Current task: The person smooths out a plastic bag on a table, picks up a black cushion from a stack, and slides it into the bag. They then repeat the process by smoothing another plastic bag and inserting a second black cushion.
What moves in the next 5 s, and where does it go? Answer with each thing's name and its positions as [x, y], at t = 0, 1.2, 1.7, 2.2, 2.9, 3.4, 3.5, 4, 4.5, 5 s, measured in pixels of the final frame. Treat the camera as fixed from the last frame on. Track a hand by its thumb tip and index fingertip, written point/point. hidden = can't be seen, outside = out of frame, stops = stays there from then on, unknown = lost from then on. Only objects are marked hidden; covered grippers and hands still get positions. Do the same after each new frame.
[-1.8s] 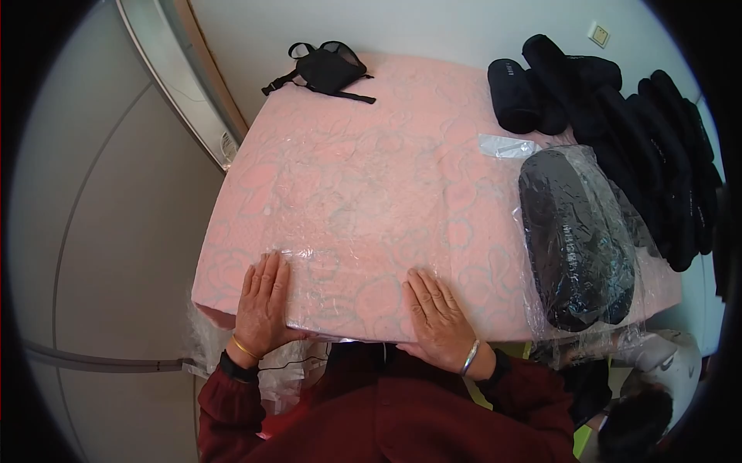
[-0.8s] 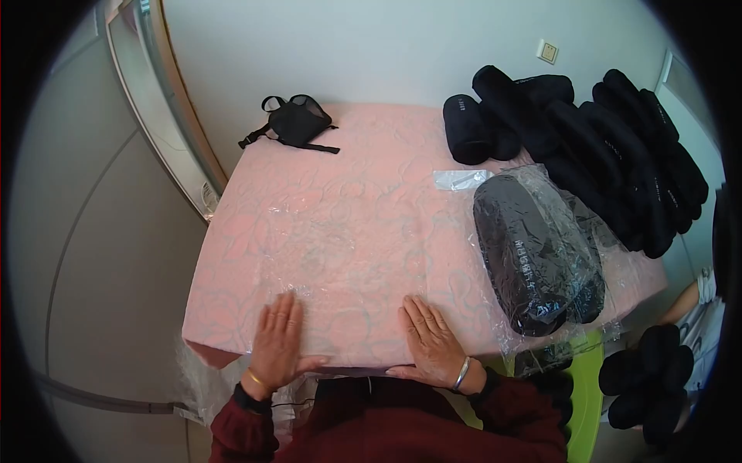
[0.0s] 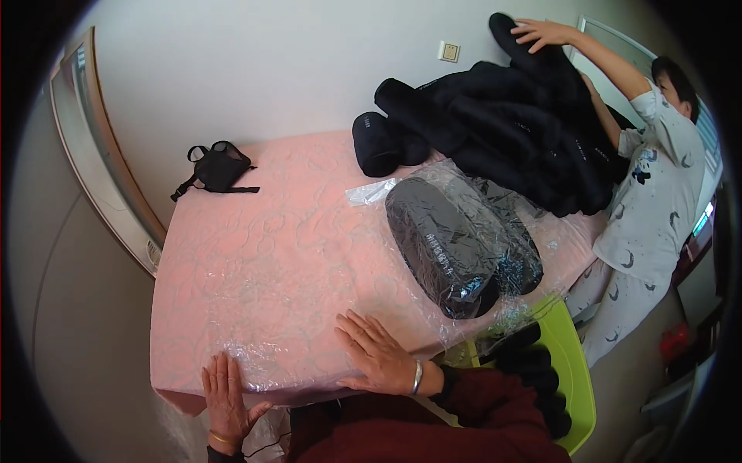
clear plastic bag with white handle strip: [284, 303] [287, 324] [294, 321] [292, 325] [289, 324] [289, 333] [284, 326] [287, 331] [288, 335] [293, 337]
left hand: [274, 404]/[230, 360] [308, 400]/[259, 353] [305, 394]/[259, 340] [336, 389]/[293, 335] [246, 384]/[211, 340] [304, 362]/[278, 313] [339, 364]/[314, 314] [262, 354]/[232, 311] [305, 349]/[284, 299] [231, 355]/[207, 332]
right hand: [339, 386]/[339, 329] [351, 384]/[339, 337] [357, 370]/[354, 311] [356, 369]/[355, 310] unknown

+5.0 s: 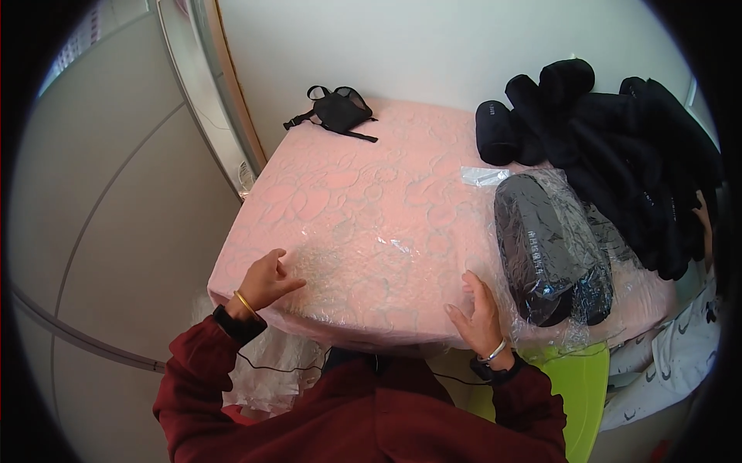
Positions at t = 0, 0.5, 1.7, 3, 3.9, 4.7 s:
clear plastic bag with white handle strip: [371, 284] [366, 267] [397, 237] [389, 246] [381, 224] [389, 221]
left hand: [301, 282]/[284, 254] [283, 252]/[278, 256] [306, 269]/[307, 265] [377, 340]/[391, 329] [357, 314]/[355, 284] [347, 306]/[351, 274]
right hand: [443, 313]/[465, 273] [443, 322]/[438, 309] [488, 270]/[483, 256] [441, 312]/[440, 301] [381, 333]/[394, 298] [377, 326]/[398, 285]

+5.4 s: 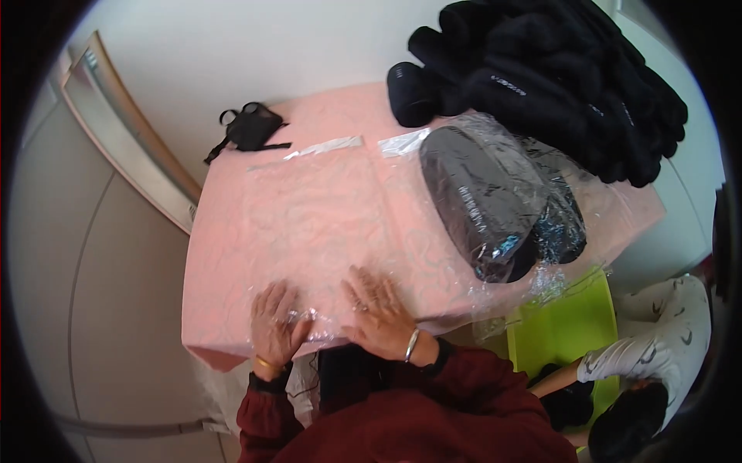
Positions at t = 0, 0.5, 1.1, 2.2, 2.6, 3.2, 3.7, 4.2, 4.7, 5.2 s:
clear plastic bag with white handle strip: [322, 231] [305, 246] [312, 241] [303, 249] [301, 243] [310, 253] [308, 254] [307, 254] [311, 255] [310, 263]
left hand: [310, 317]/[295, 290] [355, 315]/[332, 282] [312, 326]/[280, 292] [350, 367]/[343, 330] [289, 329]/[254, 292] [285, 349]/[251, 313] [299, 328]/[271, 292] unknown
right hand: [346, 326]/[349, 282] [351, 320]/[350, 277] [365, 339]/[375, 286] [358, 325]/[357, 289] [353, 338]/[362, 284] [368, 353]/[371, 304] [345, 341]/[341, 290] [348, 335]/[351, 281] [351, 335]/[355, 284] [359, 342]/[349, 284]

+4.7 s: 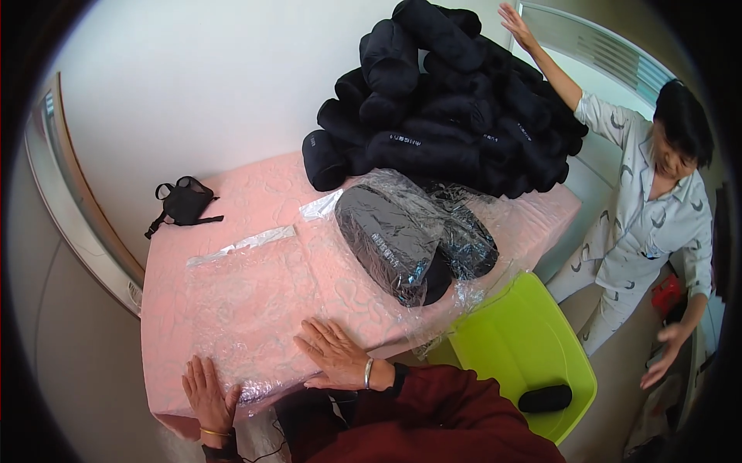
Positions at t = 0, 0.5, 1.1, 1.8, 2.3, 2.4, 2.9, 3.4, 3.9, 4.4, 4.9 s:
clear plastic bag with white handle strip: [255, 318] [256, 324] [259, 338] [257, 329] [261, 343] [263, 342] [267, 344] [279, 358] stops
left hand: [239, 387]/[203, 361] [240, 390]/[204, 365] [254, 413]/[209, 387] [236, 390]/[197, 361] [290, 408]/[243, 367] [320, 399]/[277, 356] [243, 401]/[202, 368] [311, 404]/[268, 348] [277, 371]/[238, 322] [305, 362]/[278, 311] [219, 384]/[191, 357]
right hand: [307, 383]/[299, 337] [315, 384]/[294, 335] [342, 391]/[328, 347] [332, 376]/[320, 322] [327, 389]/[317, 334] [312, 389]/[301, 337] [334, 376]/[326, 326] [320, 360]/[309, 311] [324, 364]/[316, 309] stops

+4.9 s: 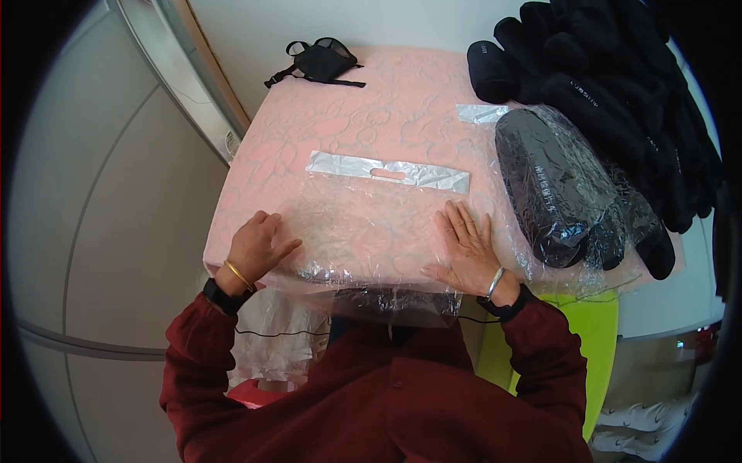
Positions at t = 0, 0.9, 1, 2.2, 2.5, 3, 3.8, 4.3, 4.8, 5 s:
clear plastic bag with white handle strip: [377, 245] [381, 230] [363, 216] [395, 182] [380, 208] [347, 213] [372, 211] [380, 230] [373, 215] [402, 214]
left hand: [295, 251]/[276, 213] [277, 218]/[271, 221] [268, 195]/[265, 198] [239, 269]/[232, 252] [270, 272]/[277, 271] [264, 279]/[267, 291] [293, 279]/[265, 221] [291, 305]/[257, 242] [356, 261]/[333, 211] unknown
right hand: [426, 272]/[444, 214] [446, 252]/[470, 221] [444, 248]/[455, 226] [450, 196]/[438, 194] [387, 253]/[371, 254] [423, 286]/[437, 239] [438, 284]/[447, 228] [432, 322]/[453, 262] [422, 288]/[447, 237] [422, 305]/[447, 259]

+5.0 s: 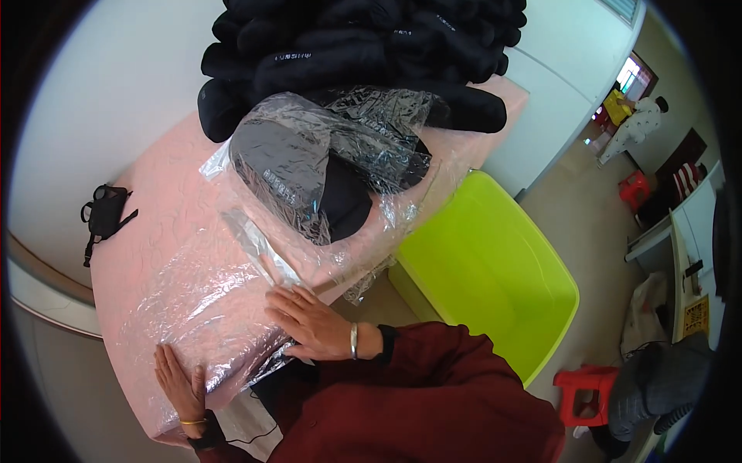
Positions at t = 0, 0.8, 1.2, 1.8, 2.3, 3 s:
black cushions packed in clear bag: [325, 162] [319, 164] [320, 162] [320, 163] [388, 155] [490, 246]
right hand: [288, 353]/[267, 308] [332, 162]/[356, 131] [345, 156]/[365, 126] [355, 140]/[362, 142] [479, 112]/[473, 113] [538, 248]/[536, 252]

